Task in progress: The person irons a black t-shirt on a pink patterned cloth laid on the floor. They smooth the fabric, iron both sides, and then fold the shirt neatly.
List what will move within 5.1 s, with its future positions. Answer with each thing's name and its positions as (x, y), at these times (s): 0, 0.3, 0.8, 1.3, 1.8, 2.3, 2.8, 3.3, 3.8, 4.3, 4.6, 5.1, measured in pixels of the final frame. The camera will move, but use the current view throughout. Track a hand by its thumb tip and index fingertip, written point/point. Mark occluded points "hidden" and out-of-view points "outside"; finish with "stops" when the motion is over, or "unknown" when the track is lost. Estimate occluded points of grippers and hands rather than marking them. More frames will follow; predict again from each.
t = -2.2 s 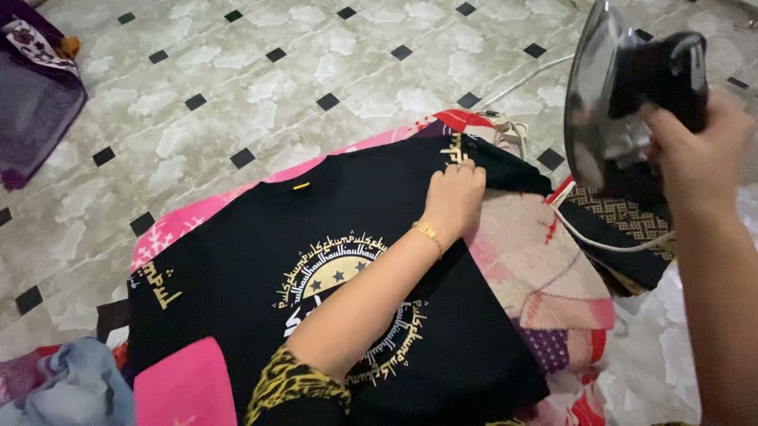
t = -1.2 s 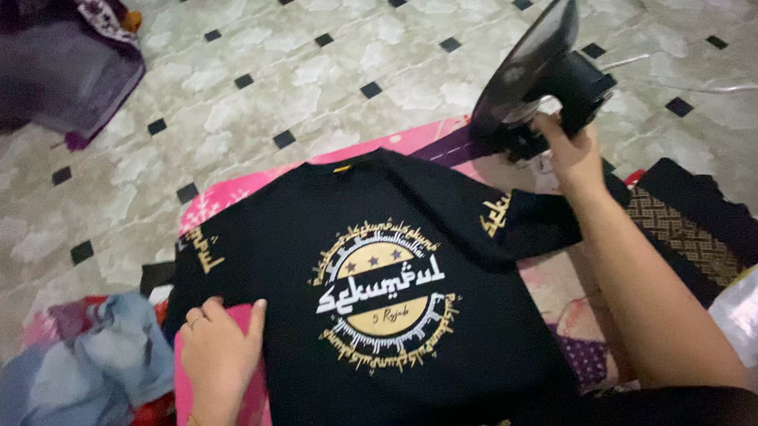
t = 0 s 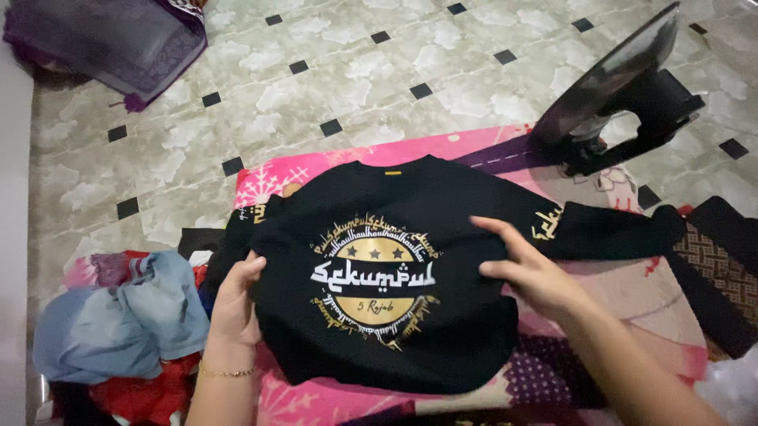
black printed long-sleeve t-shirt: (385, 272) (386, 272) (364, 204) (368, 216) (364, 221) stops
black corded clothes iron: (616, 101) (616, 101) (616, 101) (616, 101) (616, 101) (599, 105) (455, 217) (402, 170) (465, 245) (399, 194) (411, 280) (301, 208)
left hand: (257, 260)/(278, 240) (261, 239)/(290, 237) (244, 184)/(257, 181) (273, 214)/(253, 204) (298, 304)/(246, 272) (425, 357)/(407, 298) (396, 334)/(390, 304) (393, 331)/(390, 306) (327, 313)/(310, 308) (320, 318)/(305, 312) (286, 332)/(253, 318) (276, 337)/(254, 331)
right hand: (490, 265)/(479, 218) (533, 258)/(503, 258) (461, 108)/(462, 113) (450, 182)/(458, 146) (531, 237)/(546, 216) (617, 120)/(636, 107) (466, 250)/(494, 196) (364, 178)/(406, 146) (460, 282)/(495, 235) (366, 209)/(406, 173) (404, 328)/(438, 278) (260, 220)/(300, 188)

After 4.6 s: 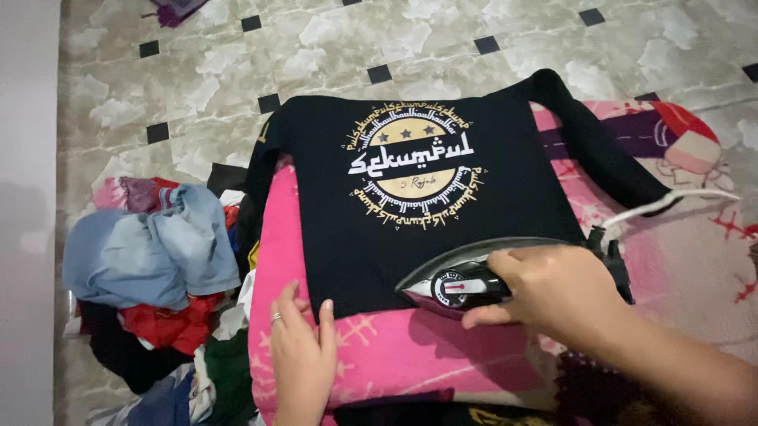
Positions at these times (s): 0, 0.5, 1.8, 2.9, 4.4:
black corded clothes iron: (497, 282) (366, 174) (400, 297) (502, 148) (593, 262)
left hand: (327, 302)/(293, 283) (315, 306)/(293, 296) (296, 338)/(251, 331) (384, 309)/(355, 262) (467, 237)/(454, 185)
right hand: (467, 325)/(510, 276) (314, 180)/(360, 149) (358, 359)/(394, 302) (455, 133)/(516, 119) (588, 232)/(605, 191)

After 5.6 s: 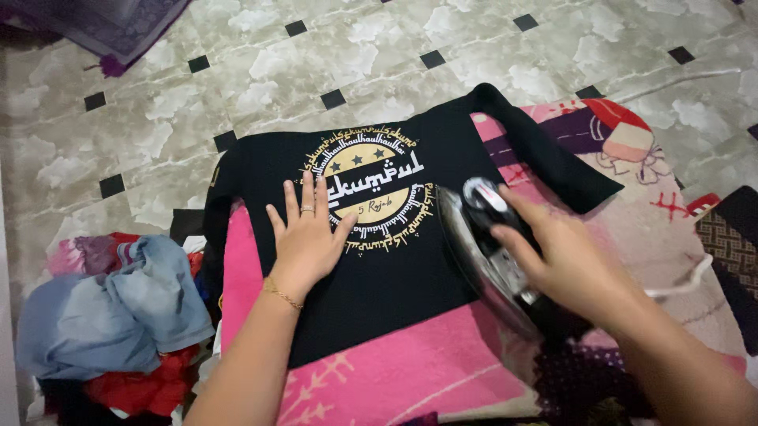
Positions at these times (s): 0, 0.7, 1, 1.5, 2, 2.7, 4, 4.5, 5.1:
black printed long-sleeve t-shirt: (373, 219) (373, 219) (373, 219) (373, 219) (402, 218) (461, 185) (496, 293) outside (474, 226)
black corded clothes iron: (509, 260) (514, 227) (599, 281) (722, 77) (717, 89) (704, 100) stops
left hand: (354, 215)/(318, 177) (349, 214)/(313, 177) (309, 200)/(257, 184) (276, 198)/(240, 185) (285, 179)/(283, 151) (346, 149)/(341, 85) (301, 125)/(305, 125) outside (320, 343)/(324, 311)
right hand: (493, 231)/(500, 187) (507, 197)/(516, 161) (615, 254)/(615, 205) (722, 97)/(736, 89) (661, 145)/(667, 135) (514, 235)/(527, 232) (704, 187)/(688, 178) (669, 122)/(688, 99) (632, 330)/(627, 314)

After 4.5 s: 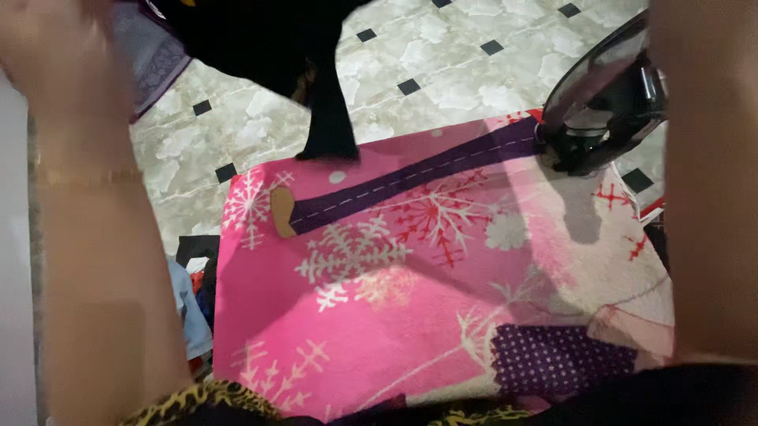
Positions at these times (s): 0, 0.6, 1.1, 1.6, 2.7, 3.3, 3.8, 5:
black printed long-sleeve t-shirt: (278, 41) (432, 233) (421, 236) (433, 252) (437, 256) (428, 260) (433, 260) (409, 255)
left hand: (146, 9)/(133, 2) (298, 354)/(304, 325) (344, 329)/(339, 306) (315, 397)/(317, 387) (267, 332)/(261, 336) (296, 342)/(264, 337) (292, 317)/(263, 295) (394, 268)/(365, 225)
right hand: (591, 126)/(601, 105) (600, 325)/(594, 310) (442, 244)/(419, 219) outside (617, 291)/(607, 275) (547, 248)/(553, 229) (515, 131)/(517, 122) (601, 130)/(608, 130)

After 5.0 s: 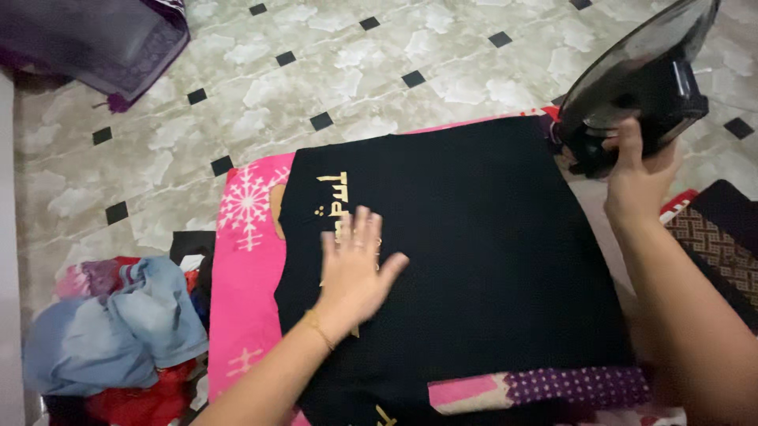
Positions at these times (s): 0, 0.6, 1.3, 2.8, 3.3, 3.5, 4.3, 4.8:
black corded clothes iron: (634, 95) (499, 279) (509, 209) (384, 183) (436, 229) (510, 271) (551, 229) (503, 175)
left hand: (404, 260)/(374, 215) (331, 219)/(296, 193) (320, 214)/(283, 190) (289, 210)/(267, 202) (291, 210)/(266, 202) (338, 216)/(303, 181) (379, 242)/(353, 202) (377, 243)/(348, 201)
right hand: (627, 121)/(633, 121) (475, 306)/(508, 253) (479, 228)/(519, 198) (342, 195)/(388, 170) (402, 255)/(441, 221) (477, 293)/(514, 250) (537, 257)/(560, 226) (465, 196)/(507, 156)

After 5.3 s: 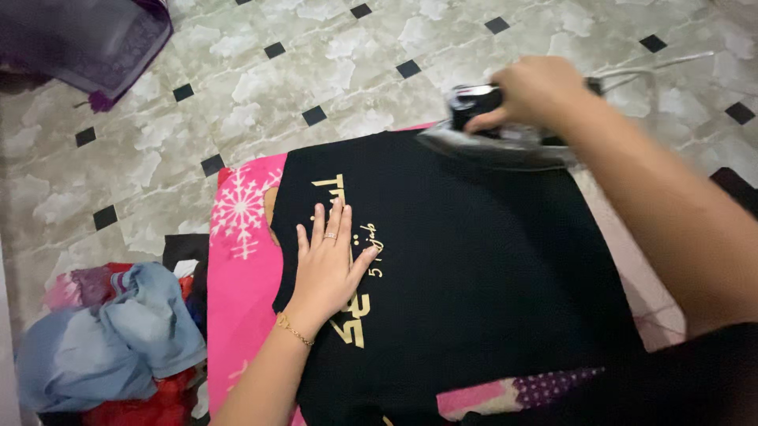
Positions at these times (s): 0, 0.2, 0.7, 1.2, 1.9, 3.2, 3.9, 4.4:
black corded clothes iron: (509, 128) (553, 130) (428, 157) (517, 322) (401, 317) (593, 313) (607, 359) (577, 366)
left hand: (375, 250)/(343, 207) (374, 252)/(343, 209) (352, 246)/(296, 211) (303, 337)/(240, 314) (306, 396)/(272, 351) (426, 411)/(414, 378) (407, 402)/(394, 389) (381, 314)/(364, 263)
right hand: (471, 140)/(510, 104) (520, 137)/(555, 97) (387, 173)/(413, 128) (498, 369)/(515, 308) (367, 371)/(392, 306) (570, 356)/(589, 302) (582, 407)/(606, 350) (556, 411)/(571, 352)

